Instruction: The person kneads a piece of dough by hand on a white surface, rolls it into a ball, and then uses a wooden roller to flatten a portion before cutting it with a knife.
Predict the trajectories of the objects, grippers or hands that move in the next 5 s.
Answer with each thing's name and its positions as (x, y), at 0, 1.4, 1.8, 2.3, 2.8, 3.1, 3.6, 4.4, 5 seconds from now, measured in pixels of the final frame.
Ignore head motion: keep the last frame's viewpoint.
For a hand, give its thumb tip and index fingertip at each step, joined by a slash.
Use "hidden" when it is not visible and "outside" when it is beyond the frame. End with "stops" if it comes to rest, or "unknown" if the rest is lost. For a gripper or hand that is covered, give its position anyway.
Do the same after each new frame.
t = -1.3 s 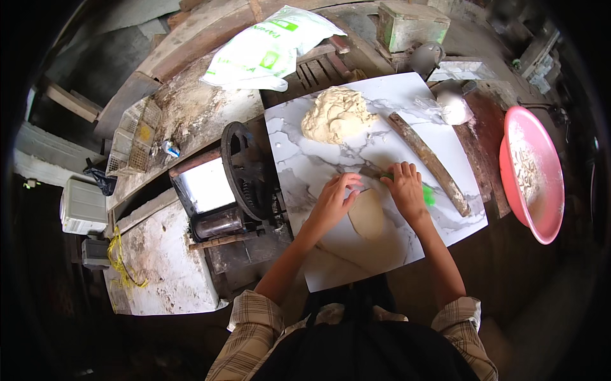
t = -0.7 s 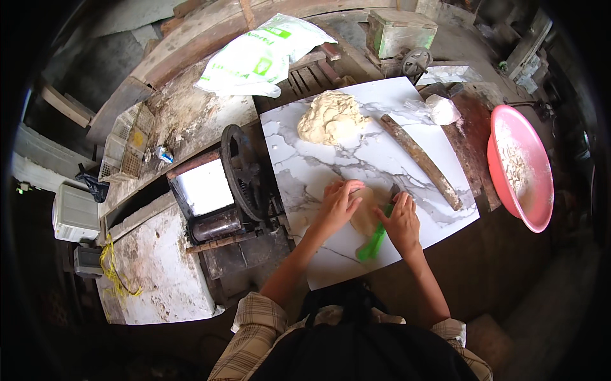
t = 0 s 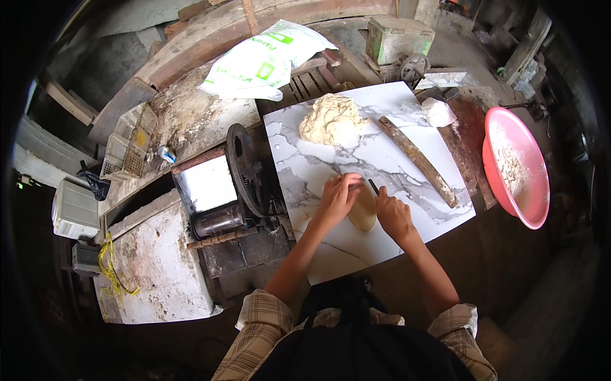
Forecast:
green utility knife: (382, 198) (392, 245) (409, 195) (381, 175) (381, 175) (381, 175) (393, 181) (361, 220) (356, 223)
small dough scrap: hidden hidden hidden (375, 197) (334, 133) (327, 135) hidden hidden hidden
left hand: (356, 191)/(357, 177) (356, 192)/(356, 180) (360, 188)/(361, 181) (374, 193)/(372, 188) (329, 134)/(324, 133) (324, 136)/(316, 135) (325, 213)/(325, 201) (341, 224)/(339, 199) (343, 222)/(340, 196)
right hand: (377, 201)/(382, 193) (390, 244)/(393, 239) (390, 185)/(394, 177) (368, 208)/(372, 193) (338, 130)/(343, 127) (333, 129)/(346, 113) (396, 188)/(394, 173) (360, 221)/(351, 192) (352, 221)/(351, 192)

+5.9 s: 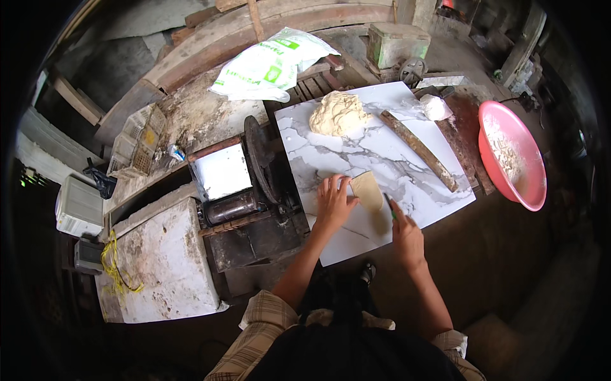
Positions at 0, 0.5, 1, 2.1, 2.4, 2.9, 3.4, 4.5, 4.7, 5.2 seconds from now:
green utility knife: (395, 215) (408, 177) (400, 159) (402, 171) (400, 179) (398, 192) (397, 192) (417, 181) (425, 179) (402, 178)
thin dough strip: hidden (352, 194) (348, 134) hidden hidden hidden hidden hidden hidden hidden
left hand: (356, 199)/(348, 177) (351, 192)/(346, 186) (346, 133)/(343, 127) (388, 216)/(369, 185) (386, 235)/(368, 203) (390, 245)/(370, 215) (389, 242)/(372, 214) (386, 239)/(375, 212) (382, 233)/(371, 211) (370, 211)/(368, 207)
right hand: (395, 222)/(393, 198) (393, 171)/(394, 156) (344, 144)/(343, 138) (403, 182)/(406, 167) (401, 186)/(395, 174) (382, 202)/(385, 194) (380, 202)/(385, 195) (400, 196)/(403, 188) (408, 190)/(412, 182) (384, 171)/(388, 157)

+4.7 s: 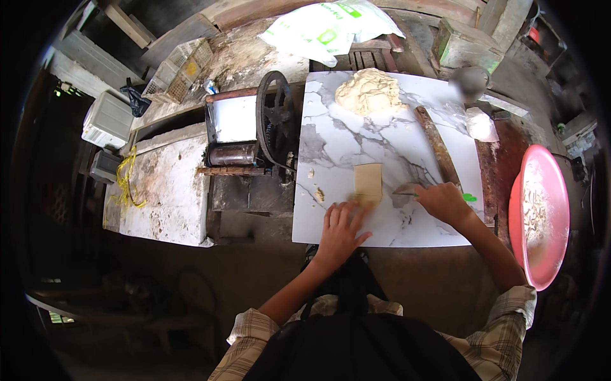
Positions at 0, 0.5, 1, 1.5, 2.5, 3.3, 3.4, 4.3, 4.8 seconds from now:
green utility knife: (435, 195) (411, 184) (412, 180) (412, 180) (413, 180) (403, 168) stops
rounded dough offcut: (363, 203) (360, 200) (365, 196) (372, 106) hidden hidden hidden hidden hidden
left hand: (369, 233)/(365, 205) (366, 205)/(365, 200) (362, 189)/(361, 186) (371, 110)/(364, 108) (366, 178)/(361, 165) (359, 199)/(359, 174) stops
right hand: (416, 199)/(423, 193) (399, 169)/(408, 155) (368, 202)/(369, 194) (376, 108)/(381, 104) (414, 183)/(428, 175) (390, 175)/(390, 169) (390, 175)/(389, 169) stops

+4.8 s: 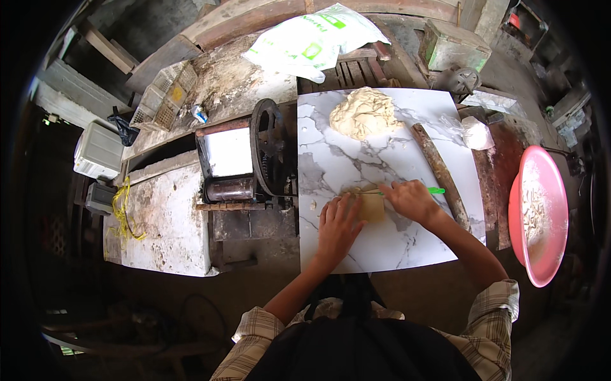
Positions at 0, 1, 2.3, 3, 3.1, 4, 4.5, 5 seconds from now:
green utility knife: (403, 191) (419, 190) (409, 182) stops
thin dough strip: hidden (366, 189) (381, 169) hidden hidden hidden hidden hidden
left hand: (362, 222)/(359, 197) (361, 222)/(360, 197) (377, 170)/(372, 164) (360, 158)/(356, 148) (360, 185)/(358, 168) (362, 201)/(364, 191) stops
right hand: (393, 196)/(385, 187) (405, 194)/(401, 187) (379, 175)/(382, 168) (378, 155)/(380, 142) (378, 182)/(379, 165) (374, 204)/(372, 189) (373, 204)/(372, 191) (371, 204)/(371, 196)

